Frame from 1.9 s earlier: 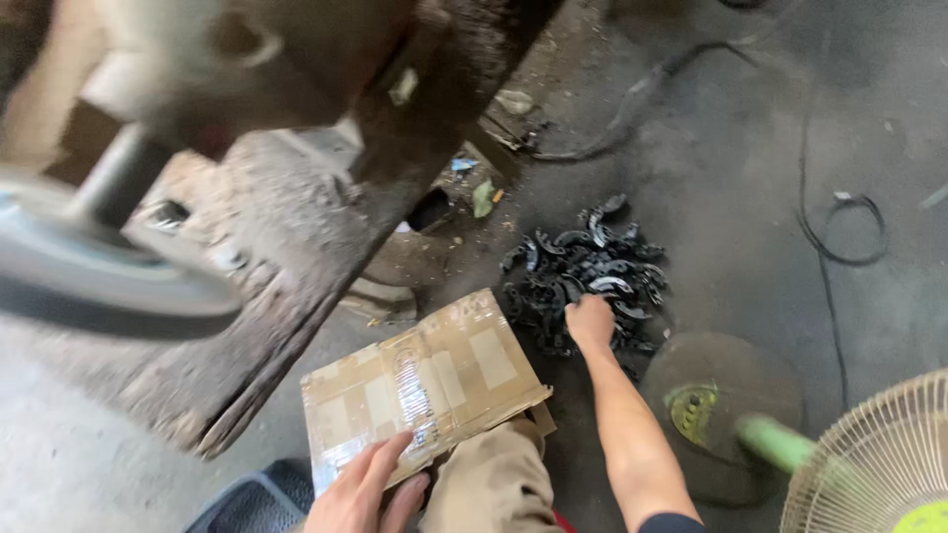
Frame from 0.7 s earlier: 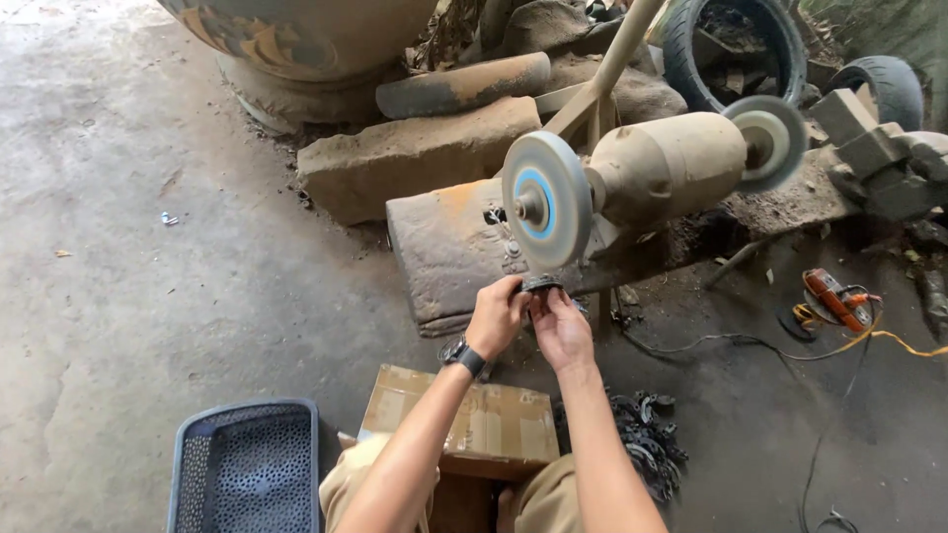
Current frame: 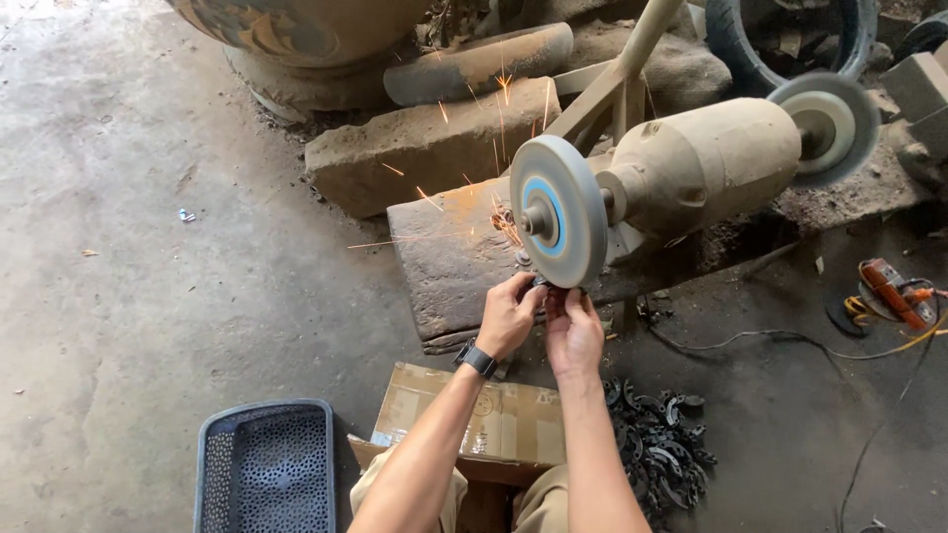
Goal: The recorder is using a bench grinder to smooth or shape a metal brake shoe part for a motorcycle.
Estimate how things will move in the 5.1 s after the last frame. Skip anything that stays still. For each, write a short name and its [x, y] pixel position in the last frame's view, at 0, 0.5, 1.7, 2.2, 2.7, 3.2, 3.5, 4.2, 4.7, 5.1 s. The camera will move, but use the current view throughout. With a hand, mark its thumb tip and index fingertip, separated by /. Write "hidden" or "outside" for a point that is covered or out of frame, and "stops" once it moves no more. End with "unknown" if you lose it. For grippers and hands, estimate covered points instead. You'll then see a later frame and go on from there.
left hand: [542, 288]/[541, 278] [544, 287]/[542, 278] [524, 295]/[525, 279] [538, 295]/[533, 288] [536, 293]/[533, 284] [544, 288]/[539, 278] [518, 285]/[517, 272] [538, 281]/[537, 273] [536, 282]/[536, 274] [525, 286]/[524, 274]
right hand: [575, 291]/[571, 278] [579, 286]/[573, 275] [568, 287]/[560, 278] [570, 278]/[564, 270] [567, 278]/[562, 270] [576, 281]/[572, 272] [562, 277]/[554, 269] [570, 280]/[566, 270] [572, 282]/[568, 273] [564, 286]/[556, 278]

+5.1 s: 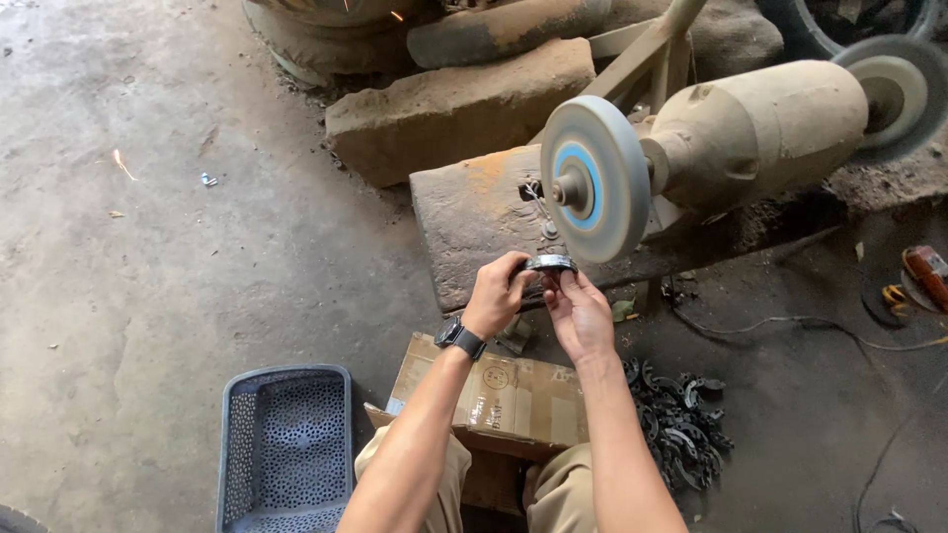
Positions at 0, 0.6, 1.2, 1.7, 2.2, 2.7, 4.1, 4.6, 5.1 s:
left hand: [531, 272]/[530, 259] [552, 267]/[551, 260] [545, 260]/[547, 254] [547, 271]/[543, 263] [531, 275]/[528, 267] [516, 284]/[519, 266] [536, 290]/[535, 278] [527, 284]/[526, 273] [534, 282]/[531, 270]
right hand: [570, 273]/[562, 264] [585, 270]/[580, 259] [585, 262]/[580, 254] [582, 270]/[579, 265] [564, 261]/[559, 254] [557, 273]/[553, 266] [571, 274]/[568, 269] [560, 268]/[555, 262] [569, 266]/[564, 263]

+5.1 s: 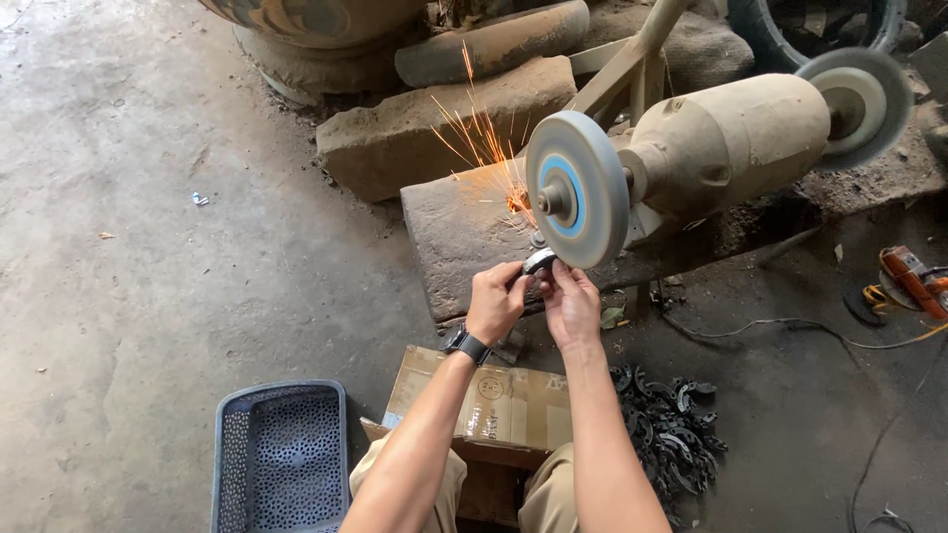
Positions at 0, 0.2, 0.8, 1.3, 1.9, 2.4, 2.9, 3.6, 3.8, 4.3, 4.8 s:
left hand: [527, 276]/[524, 266] [510, 277]/[509, 263] [517, 275]/[515, 262] [521, 272]/[518, 260] [521, 270]/[517, 256] [528, 272]/[525, 257] [518, 269]/[519, 254] [506, 272]/[506, 256] [522, 270]/[520, 257] [516, 266]/[516, 253] [526, 267]/[525, 255]

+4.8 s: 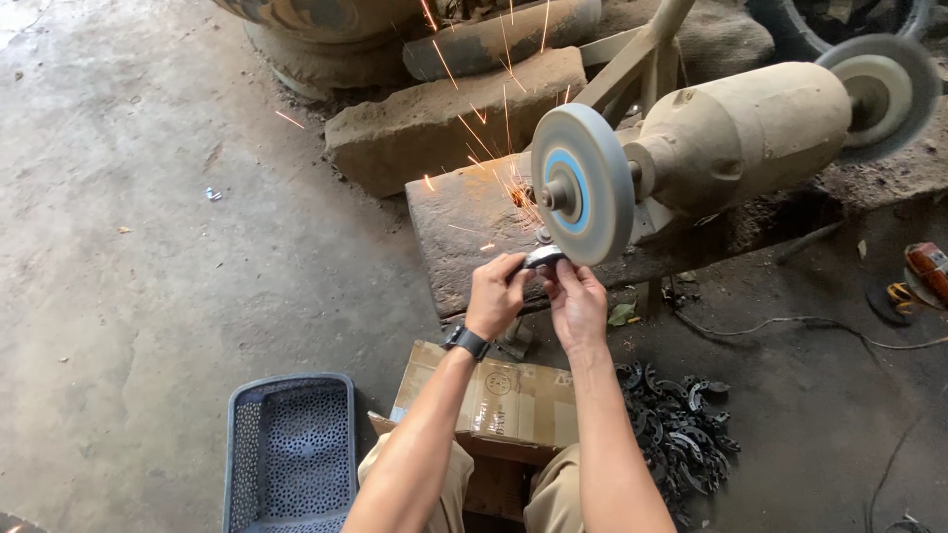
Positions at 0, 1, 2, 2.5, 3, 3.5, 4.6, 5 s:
curved metal brake shoe: [544, 256] [552, 261] [552, 264] [552, 263] [558, 260] [565, 257] [571, 271] [561, 265]
left hand: [527, 270]/[526, 257] [542, 274]/[543, 270] [533, 282]/[534, 268] [545, 279]/[543, 269] [552, 274]/[550, 265] [556, 273]/[554, 264] [565, 276]/[565, 271] [551, 280]/[551, 270]
right hand: [567, 262]/[563, 255] [579, 258]/[574, 254] [570, 268]/[567, 264] [578, 262]/[572, 257] [584, 257]/[580, 253] [594, 255]/[591, 250] [599, 265]/[598, 256] [589, 267]/[584, 262]

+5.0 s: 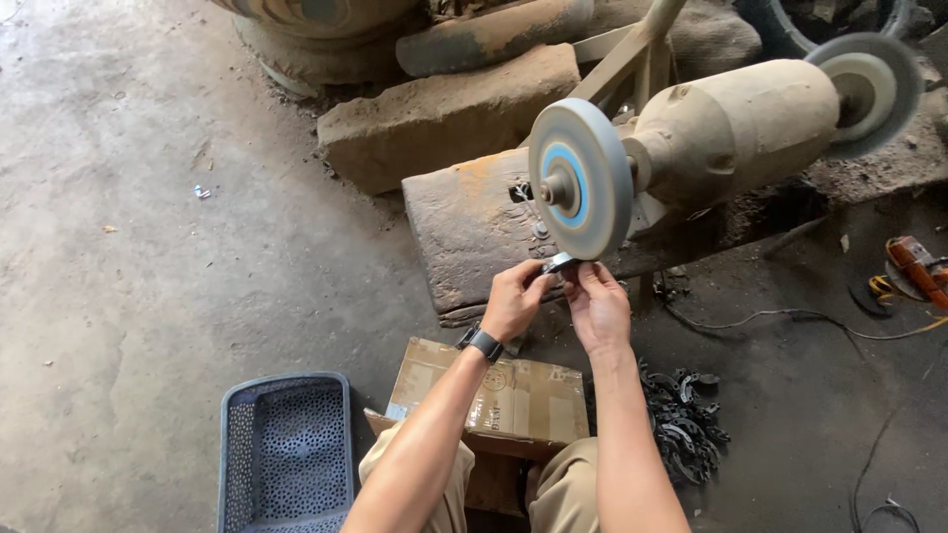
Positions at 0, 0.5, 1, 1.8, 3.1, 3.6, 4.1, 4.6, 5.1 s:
curved metal brake shoe: [558, 262] [564, 265] [531, 265] [532, 258] [528, 255] [529, 256] [555, 266] [562, 270] [536, 264]
left hand: [549, 277]/[548, 267] [558, 276]/[557, 266] [509, 282]/[509, 262] [515, 275]/[515, 263] [513, 276]/[514, 265] [512, 274]/[510, 260] [534, 268]/[537, 278] [543, 273]/[544, 282] [526, 287]/[530, 289]
right hand: [586, 264]/[581, 258] [590, 261]/[585, 256] [548, 272]/[542, 262] [552, 262]/[546, 254] [544, 261]/[539, 253] [549, 261]/[543, 253] [569, 278]/[559, 276] [576, 277]/[566, 274] [555, 266]/[546, 261]

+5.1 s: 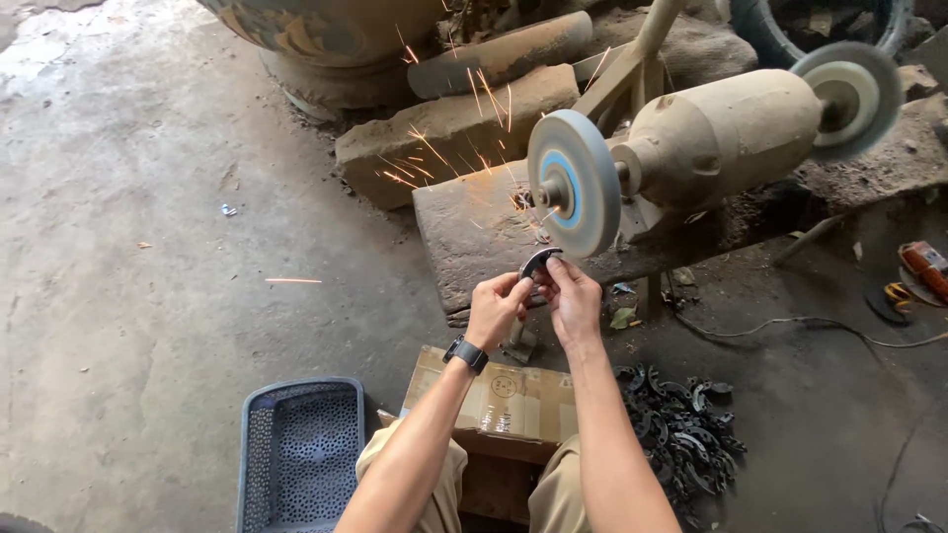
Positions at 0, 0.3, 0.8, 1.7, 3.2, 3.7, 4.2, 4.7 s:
curved metal brake shoe: [539, 261] [538, 262] [547, 261] [517, 284] [561, 399] [319, 394] [299, 429] [328, 412]
left hand: [528, 282]/[533, 284] [515, 270]/[516, 251] [534, 265]/[539, 248] [504, 326]/[505, 298] [528, 454]/[529, 437] [320, 432]/[315, 420] [315, 440]/[305, 436] [343, 416]/[337, 419]
right hand: [557, 263]/[549, 258] [556, 271]/[551, 261] [574, 268]/[568, 262] [536, 276]/[525, 275] [585, 364]/[567, 354] [573, 363]/[564, 354] [651, 353]/[641, 338] [623, 443]/[616, 416]

